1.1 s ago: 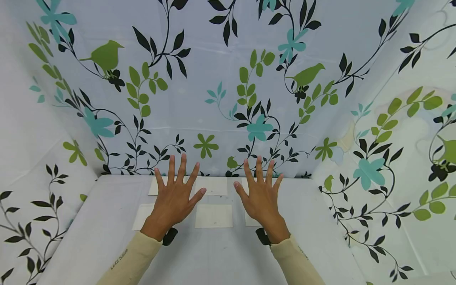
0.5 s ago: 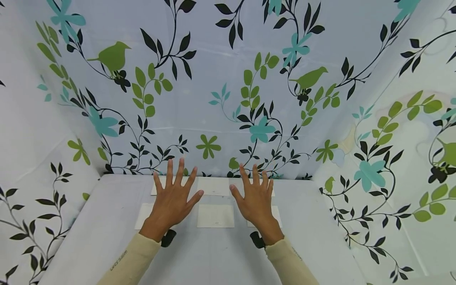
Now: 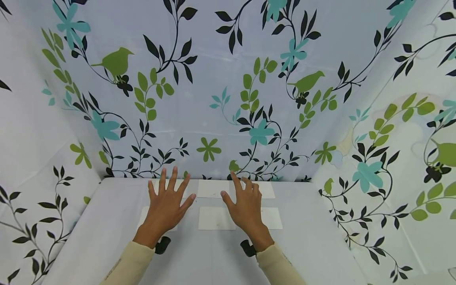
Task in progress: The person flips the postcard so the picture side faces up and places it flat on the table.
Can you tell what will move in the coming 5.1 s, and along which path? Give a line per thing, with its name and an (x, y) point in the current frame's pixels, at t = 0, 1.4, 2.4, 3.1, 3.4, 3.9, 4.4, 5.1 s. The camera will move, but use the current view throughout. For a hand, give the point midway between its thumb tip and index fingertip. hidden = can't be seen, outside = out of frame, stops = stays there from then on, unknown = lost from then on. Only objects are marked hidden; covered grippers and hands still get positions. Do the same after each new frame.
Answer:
left hand: (189, 185) (162, 194) (148, 205) (139, 214) (139, 216) (140, 216) (142, 218) (142, 219)
right hand: (223, 181) (202, 195) (194, 203) (184, 210) (181, 213) (175, 216) stops

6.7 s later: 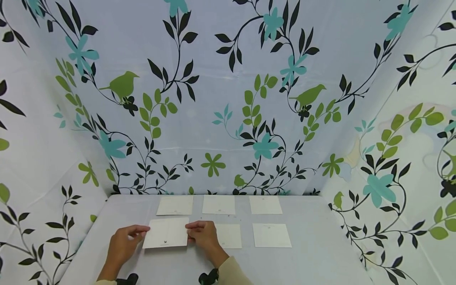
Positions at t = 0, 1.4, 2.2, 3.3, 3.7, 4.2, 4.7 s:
cream postcard with brown lettering: (167, 233) (169, 227) stops

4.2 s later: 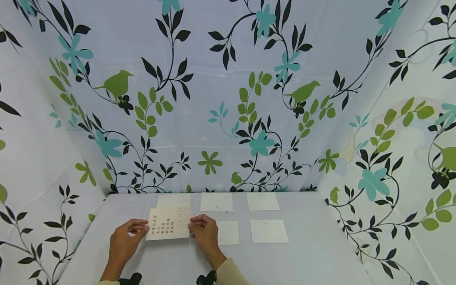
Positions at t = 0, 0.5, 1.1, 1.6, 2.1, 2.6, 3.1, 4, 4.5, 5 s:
cream postcard with brown lettering: (168, 223) (168, 224) (168, 224) (168, 225) (168, 227) (167, 231) stops
left hand: (145, 223) (144, 225) (146, 228) (145, 231) (145, 234) (145, 238) (145, 240) (145, 243) (149, 241) (166, 240)
right hand: (187, 222) (186, 225) (184, 229) (184, 232) (183, 234) (183, 237) (183, 239) (183, 242) (186, 238) (192, 234)

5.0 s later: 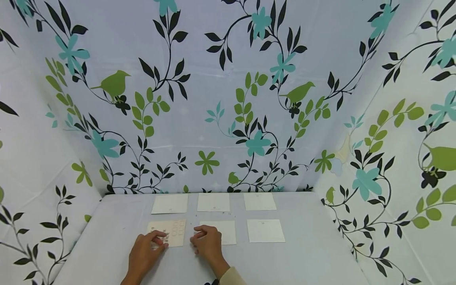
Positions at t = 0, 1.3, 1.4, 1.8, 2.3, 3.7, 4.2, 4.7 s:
left hand: (163, 240) (184, 234) (186, 234) (189, 235) (191, 235) (197, 236) stops
right hand: (189, 234) (218, 229) (220, 229) (226, 230) (229, 231) stops

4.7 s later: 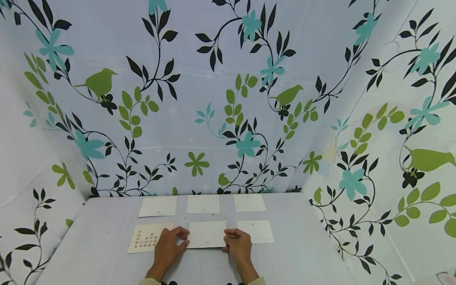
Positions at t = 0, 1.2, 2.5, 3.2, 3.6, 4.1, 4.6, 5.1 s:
left hand: (185, 237) (183, 235) (183, 231) (183, 229) (183, 228) stops

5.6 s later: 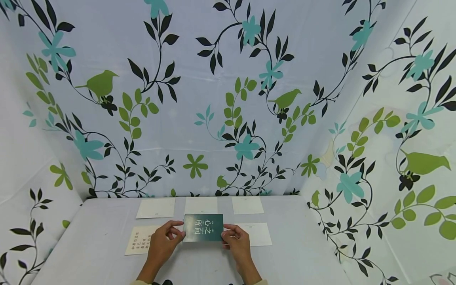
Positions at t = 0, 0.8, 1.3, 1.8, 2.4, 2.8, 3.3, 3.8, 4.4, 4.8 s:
left hand: (181, 226) (182, 227) (182, 229) (182, 230) (181, 231) (181, 233) (181, 235) (181, 237) (181, 240) (182, 241)
right hand: (219, 230) (217, 230) (218, 230) (219, 232) (219, 232) (219, 235) (218, 238) stops

